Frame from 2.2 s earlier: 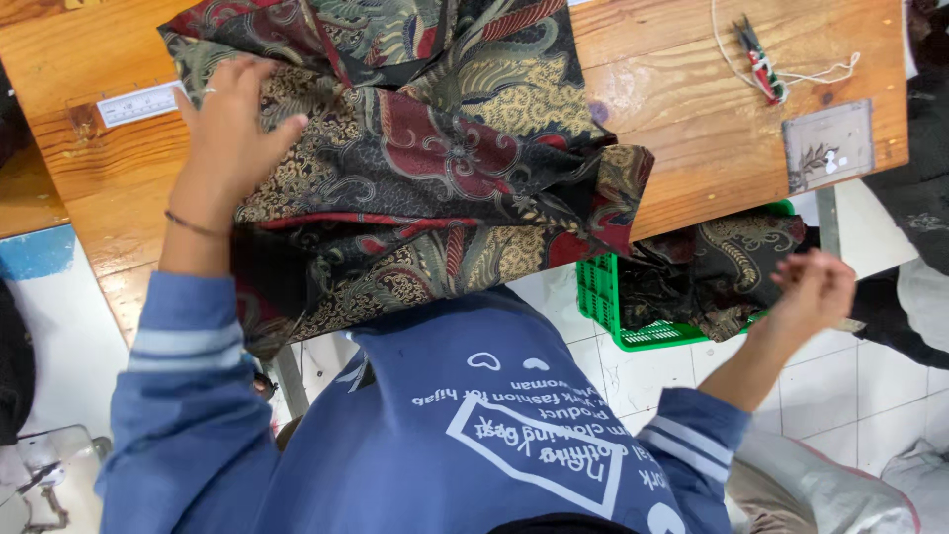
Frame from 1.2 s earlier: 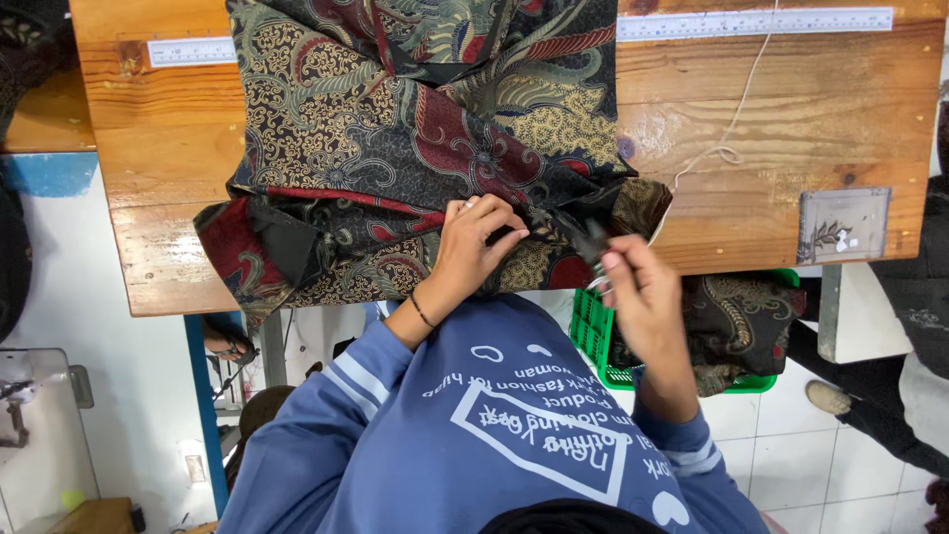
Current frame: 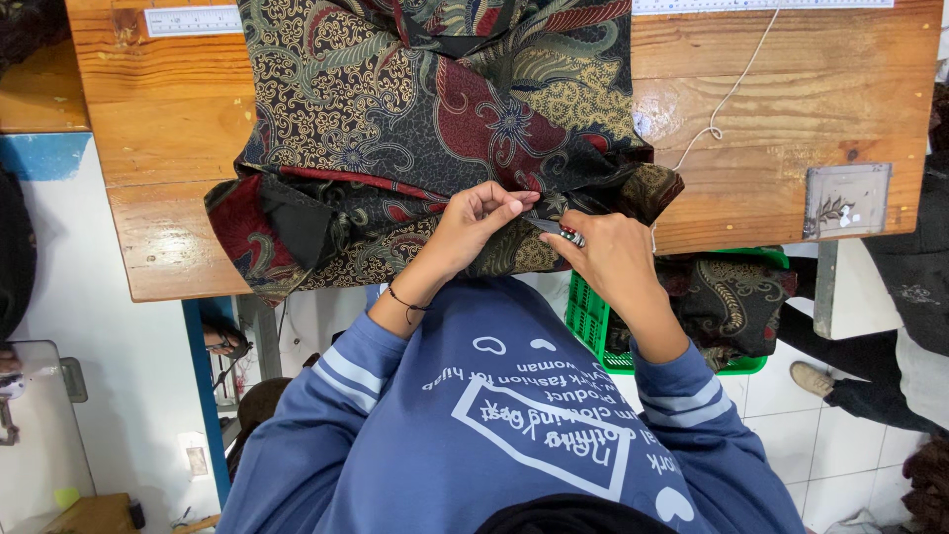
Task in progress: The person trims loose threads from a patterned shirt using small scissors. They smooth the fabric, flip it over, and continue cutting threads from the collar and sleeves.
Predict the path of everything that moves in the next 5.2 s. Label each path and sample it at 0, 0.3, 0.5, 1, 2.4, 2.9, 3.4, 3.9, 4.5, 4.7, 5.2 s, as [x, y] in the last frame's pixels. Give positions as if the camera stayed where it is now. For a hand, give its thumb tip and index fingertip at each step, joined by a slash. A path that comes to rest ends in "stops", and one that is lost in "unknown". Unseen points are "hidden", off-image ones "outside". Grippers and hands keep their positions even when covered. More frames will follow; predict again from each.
red and green thread snips on a string: [560, 231] [548, 229] [548, 232] [594, 229] [792, 200] [781, 159] [599, 175] [773, 125] [768, 131] stops
left hand: [517, 203]/[520, 210] [517, 201]/[522, 208] [518, 203]/[523, 209] [523, 243]/[517, 239] [15, 129]/outside [529, 205]/[526, 195] [489, 167]/[466, 178] outside unknown
right hand: [541, 241]/[566, 234] [530, 239]/[557, 232] [531, 240]/[555, 231] [571, 238]/[605, 230] [762, 193]/[781, 208] [759, 167]/[783, 169] [589, 190]/[619, 182] [741, 150]/[793, 120] [745, 148]/[791, 127] stops

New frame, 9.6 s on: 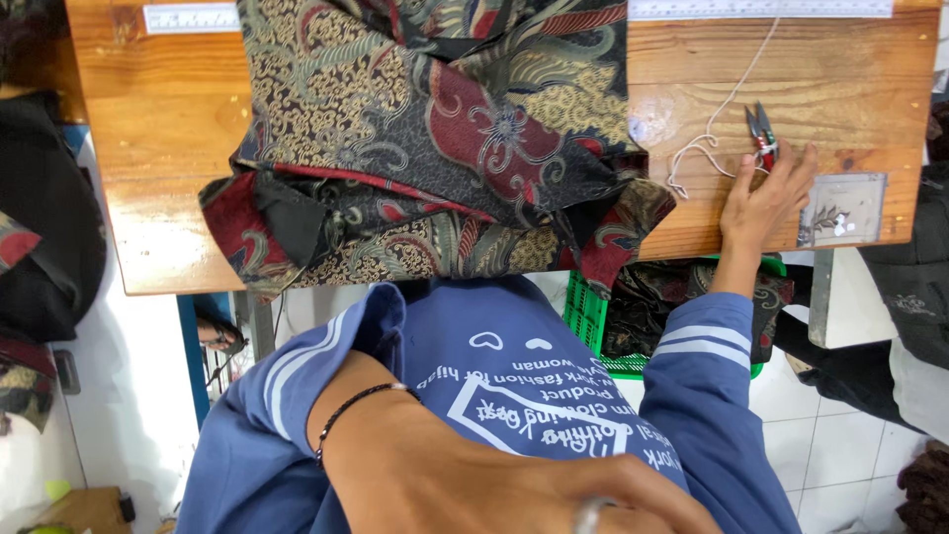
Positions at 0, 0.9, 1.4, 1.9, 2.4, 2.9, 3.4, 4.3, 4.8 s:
black, red and gold patterned batik shirt: [436, 148] [436, 148] [436, 148] [436, 148] [445, 139] [440, 136] [457, 146] stops
left hand: outside outside [799, 480]/[861, 505] outside/[748, 530] [401, 110]/[369, 61] [400, 117]/[359, 64] [531, 208]/[518, 173] [559, 232]/[594, 213] [408, 162]/[408, 119]
right hand: [744, 156]/[782, 141] [744, 155]/[785, 138] [744, 155]/[782, 141] [747, 160]/[784, 144] [602, 247]/[601, 226] [602, 270]/[597, 244] [599, 250]/[604, 236] [601, 238]/[655, 211] [615, 248]/[608, 230]

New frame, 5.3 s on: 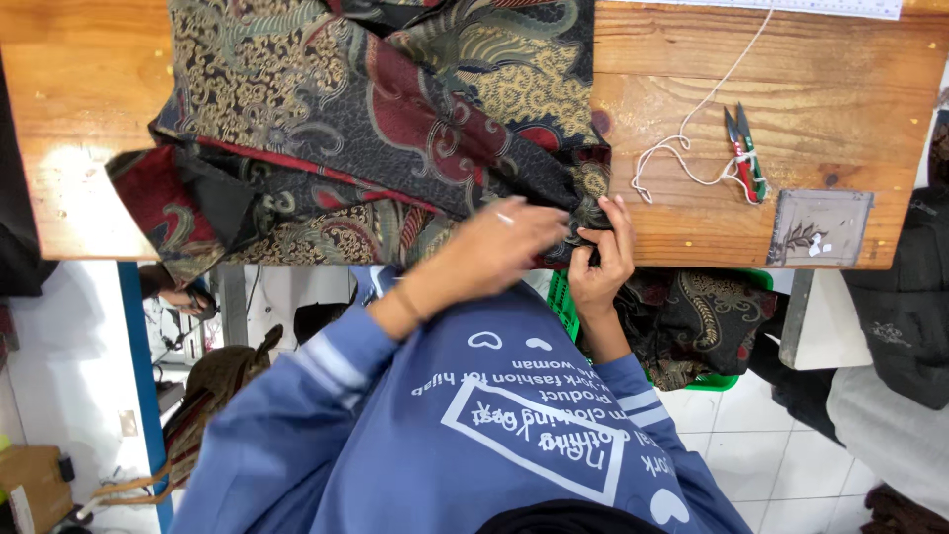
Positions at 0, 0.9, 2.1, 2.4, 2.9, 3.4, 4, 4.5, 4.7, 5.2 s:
black, red and gold patterned batik shirt: [378, 142] [394, 122] [381, 100] [377, 100] [379, 111] [374, 107] [388, 110] stops
red and green thread snips on a string: [746, 154] [746, 154] [746, 154] [746, 154] [746, 154] [746, 154] [818, 105] [556, 173] [545, 176] [548, 175]
left hand: [526, 264]/[559, 229] [497, 151]/[528, 153] [463, 201]/[502, 205] [460, 200]/[499, 197] [467, 208]/[502, 199] [479, 215]/[509, 219] [458, 199]/[483, 192] [469, 202]/[491, 191] stops
right hand: [589, 245]/[584, 233] [719, 167]/[720, 188] [558, 219]/[557, 208] [528, 184]/[523, 169] [618, 129]/[611, 140] [525, 195]/[531, 189] [807, 119]/[814, 121] [557, 190]/[595, 172] [547, 194]/[583, 170] [549, 194]/[589, 176]

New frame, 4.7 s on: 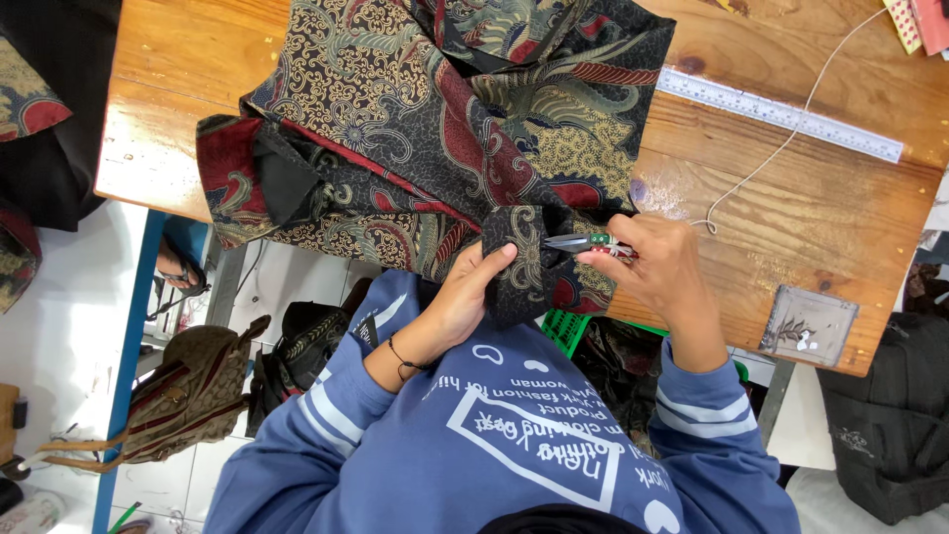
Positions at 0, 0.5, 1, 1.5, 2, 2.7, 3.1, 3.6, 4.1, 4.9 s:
black, red and gold patterned batik shirt: [452, 154] [450, 156] [442, 168] [448, 139] [453, 109] [435, 65] [445, 80] [420, 95] [426, 130] [456, 115]
red and green thread snips on a string: [590, 243] [589, 242] [779, 203] [792, 185] stops
left hand: [509, 247]/[529, 242] [510, 247]/[531, 245] [476, 181]/[491, 147] [512, 203]/[515, 198] [322, 59]/[276, 39] [389, 216]/[363, 139] [365, 246]/[377, 172] [222, 223]/[181, 185] [126, 202]/[140, 217] outside
right hand: [579, 257]/[615, 243] [579, 257]/[617, 249] [722, 241]/[751, 221] [610, 294]/[622, 280] [656, 64]/[675, 2] outside outside [558, 162]/[574, 116] [732, 330]/[741, 312] [432, 27]/[474, 47]

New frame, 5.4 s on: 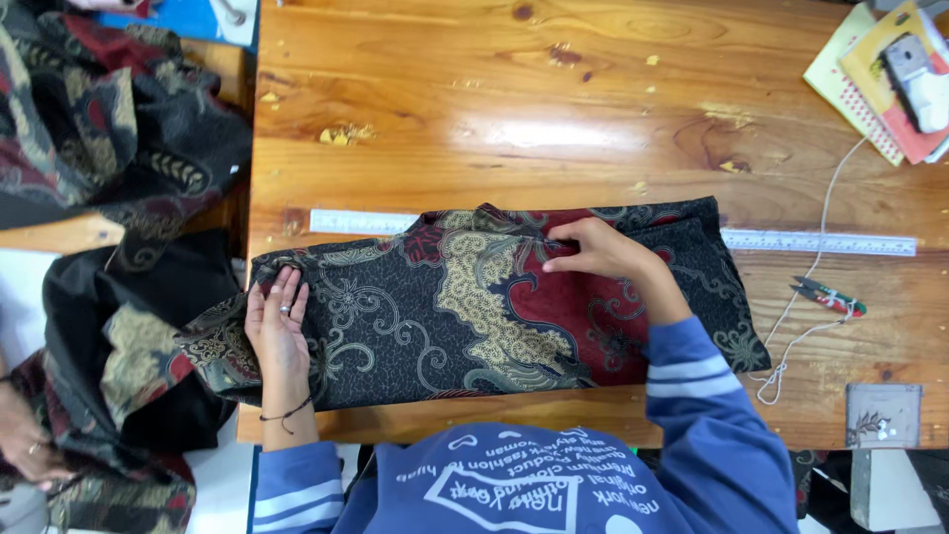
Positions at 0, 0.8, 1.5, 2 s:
black, red and gold patterned batik shirt: [489, 309] [485, 313] [412, 265] hidden
left hand: [274, 284]/[269, 266] [485, 257]/[477, 222] [288, 373]/[276, 357] outside
right hand: [544, 269]/[547, 243] [510, 252]/[529, 248] [434, 199]/[429, 185] unknown

